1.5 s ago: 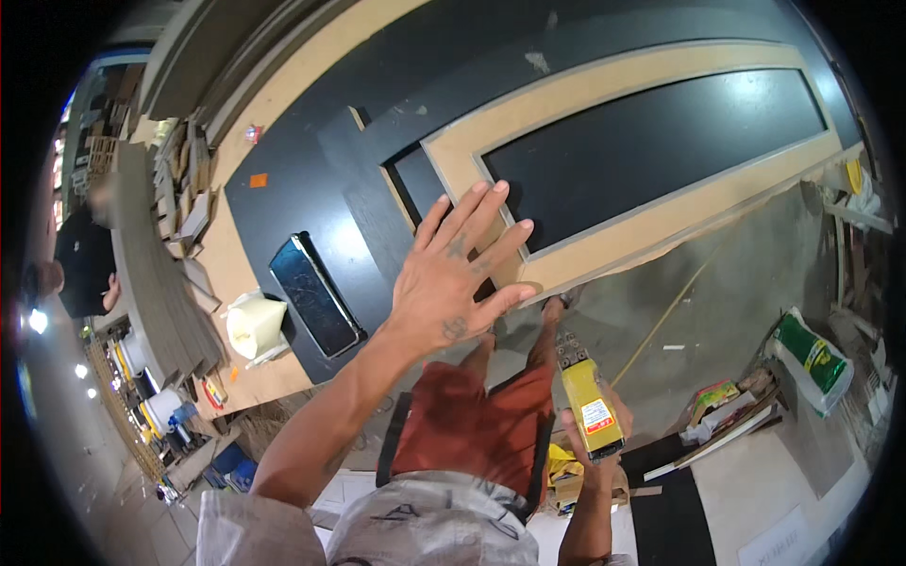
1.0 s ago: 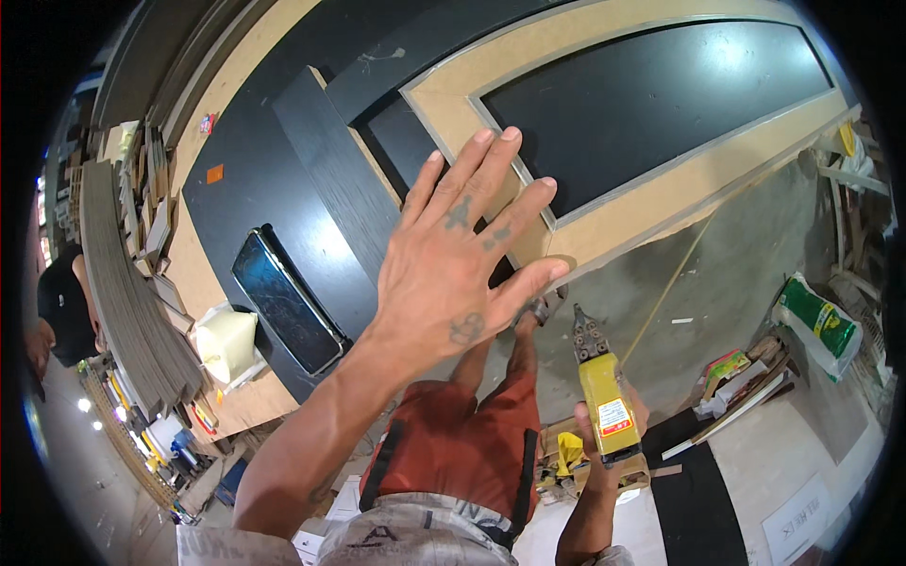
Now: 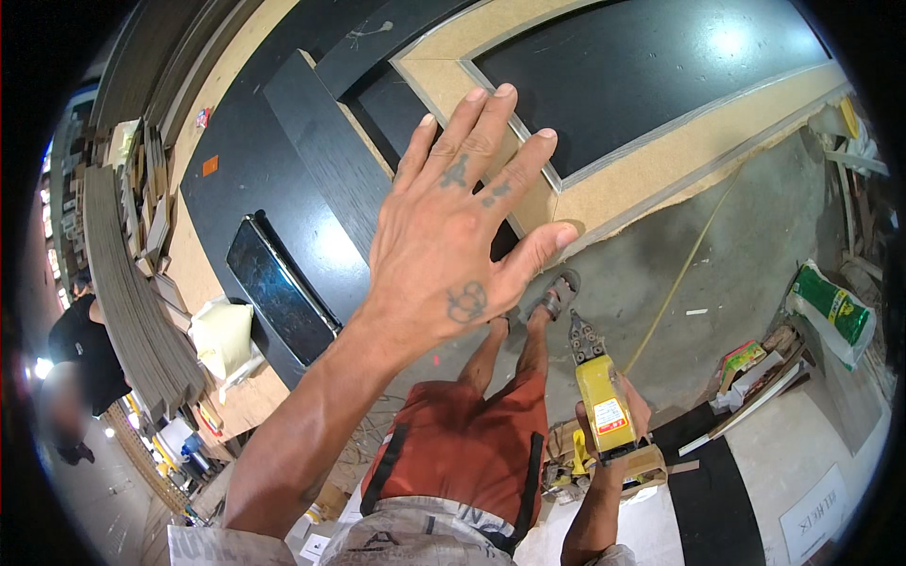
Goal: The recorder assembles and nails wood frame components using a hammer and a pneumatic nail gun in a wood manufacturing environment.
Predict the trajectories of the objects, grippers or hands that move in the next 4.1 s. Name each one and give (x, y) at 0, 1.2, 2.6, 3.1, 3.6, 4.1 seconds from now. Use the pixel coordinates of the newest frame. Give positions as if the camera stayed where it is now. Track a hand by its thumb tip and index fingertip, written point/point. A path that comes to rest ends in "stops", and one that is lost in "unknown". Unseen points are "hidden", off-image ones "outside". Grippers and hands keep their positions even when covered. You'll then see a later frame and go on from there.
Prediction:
yellow pneumatic nail gun: (602, 398) (609, 398) (600, 368) stops
rectangular wooden door frame: (644, 78) hidden (579, 86) (577, 85) (580, 84) hidden
right hand: (574, 404)/(608, 370) (581, 403)/(610, 373) (552, 373)/(582, 337) stops

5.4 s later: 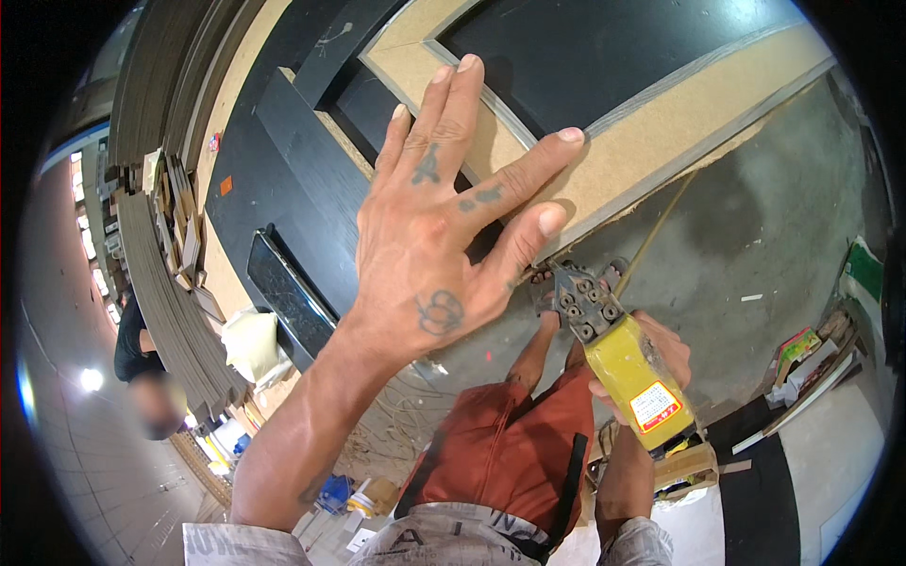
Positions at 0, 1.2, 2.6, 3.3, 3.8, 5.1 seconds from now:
cream-colored glue bag: (251, 344) (251, 344) (255, 361) (197, 378) (304, 79) hidden
rectangular wooden door frame: (595, 57) outside outside stops
left hand: (555, 219)/(562, 147) (541, 266)/(502, 208) (282, 345)/(302, 353) (212, 377)/(224, 389) (258, 305)/(261, 291) (375, 301)/(345, 287)

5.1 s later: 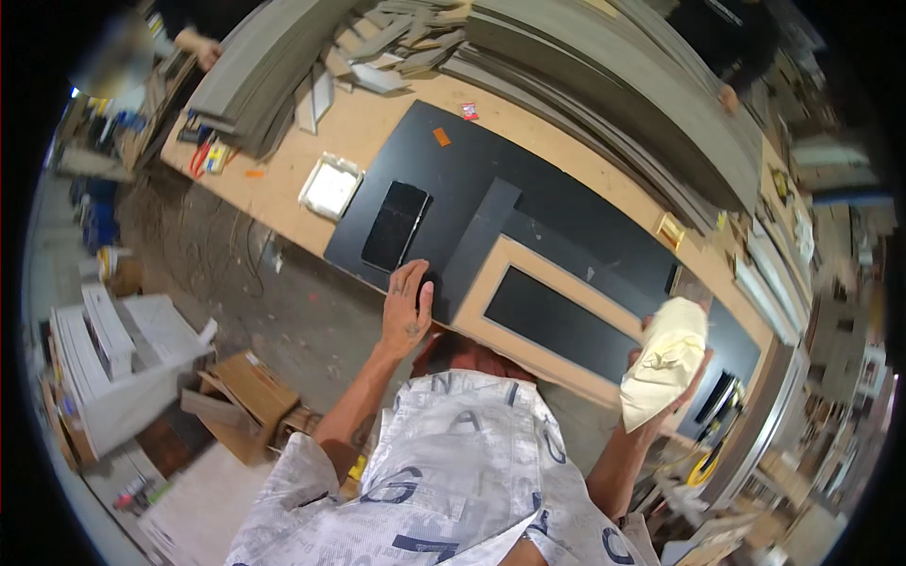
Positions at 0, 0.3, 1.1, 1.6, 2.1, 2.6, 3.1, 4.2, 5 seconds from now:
cream-colored glue bag: (665, 361) (602, 331) (508, 304) (504, 305) (503, 305) (504, 303) (505, 300) (517, 291) (518, 295)
left hand: (430, 283)/(423, 259) (457, 254)/(464, 230) (479, 235)/(479, 212) stops
right hand: (709, 361)/(692, 307) (645, 287)/(586, 263) (516, 281)/(526, 256) (511, 285)/(520, 266) (511, 286)/(517, 270) (509, 283)/(515, 270) (509, 279)/(517, 265) (522, 267)/(531, 254) (522, 268)/(532, 255)

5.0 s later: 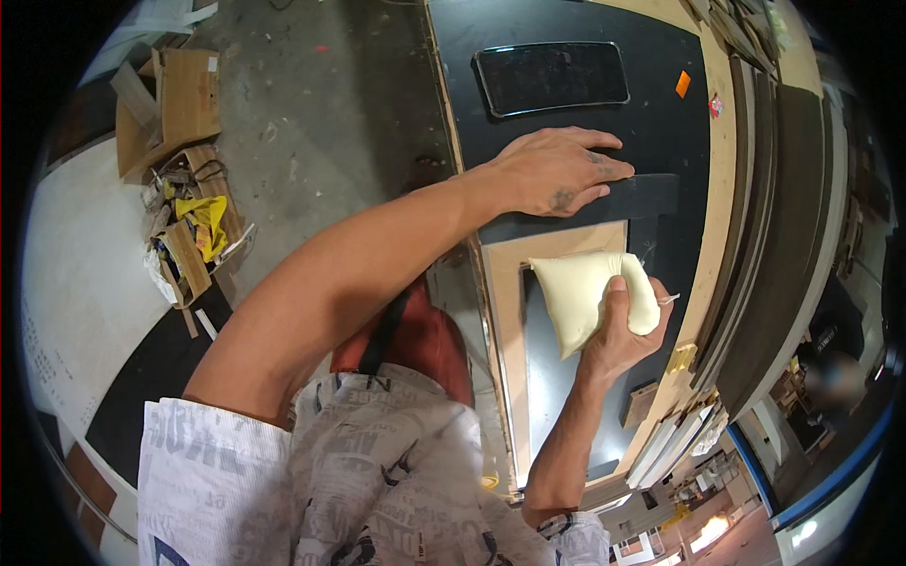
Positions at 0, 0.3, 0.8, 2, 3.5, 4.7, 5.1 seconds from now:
cream-colored glue bag: (586, 296) (564, 292) (569, 290) (643, 493) outside (629, 512) (645, 484)
left hand: (606, 192)/(627, 172) (606, 192)/(628, 172) (608, 192)/(628, 172) (619, 553)/(650, 547) outside outside outside
right hand: (618, 276)/(634, 275) (588, 275)/(609, 276) (591, 273)/(613, 272) (676, 510)/(690, 458) outside (672, 522)/(686, 485) (672, 494)/(693, 458)

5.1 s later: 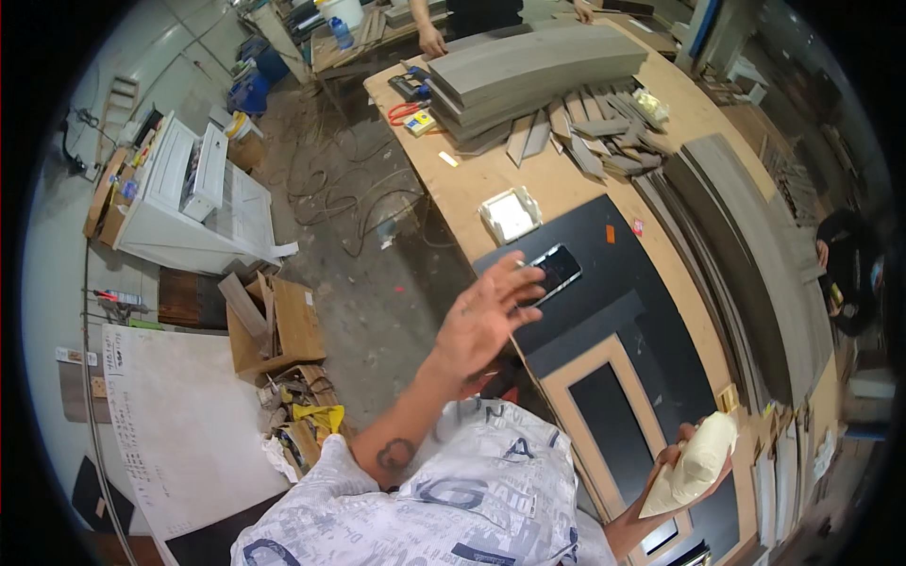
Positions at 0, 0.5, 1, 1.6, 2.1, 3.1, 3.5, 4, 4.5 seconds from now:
cream-colored glue bag: (694, 464) (693, 472) (696, 458) (687, 456) (672, 463) (630, 434) (598, 390) (592, 388) (599, 382)
left hand: (478, 285)/(516, 263) (464, 218)/(448, 220) (463, 235)/(461, 233) (428, 273)/(464, 261) (494, 300)/(511, 303) (596, 303)/(584, 306) stops
right hand: (717, 457)/(722, 429) (714, 452)/(715, 416) (720, 443)/(711, 407) (710, 446)/(705, 406) (688, 456)/(686, 416) (655, 420)/(634, 404) (607, 379)/(625, 369) (598, 377)/(615, 370) (606, 370)/(622, 364)

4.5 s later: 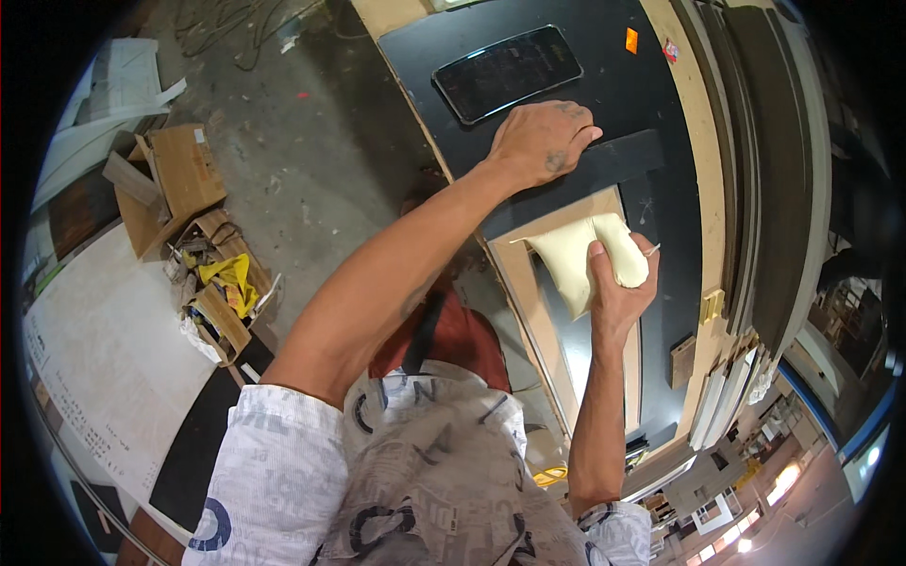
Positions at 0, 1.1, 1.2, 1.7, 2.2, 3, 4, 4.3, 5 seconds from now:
cream-colored glue bag: (580, 258) (645, 238) (651, 241) (646, 279) (648, 325) (644, 392) (633, 441) (628, 448) (596, 467)
left hand: (600, 132)/(581, 133) (589, 136)/(576, 131) (591, 139)/(578, 134) (557, 149)/(551, 145) (377, 269)/(380, 267) (365, 320)/(356, 331) (330, 291)/(332, 287) (343, 292)/(344, 286) (393, 277)/(380, 271)
right hand: (596, 243)/(619, 238) (659, 225)/(676, 228) (664, 230)/(681, 235) (656, 271)/(674, 276) (656, 318)/(673, 321) (652, 390)/(665, 392) (642, 439)/(650, 443) (636, 447)/(644, 451) (602, 467)/(611, 473)

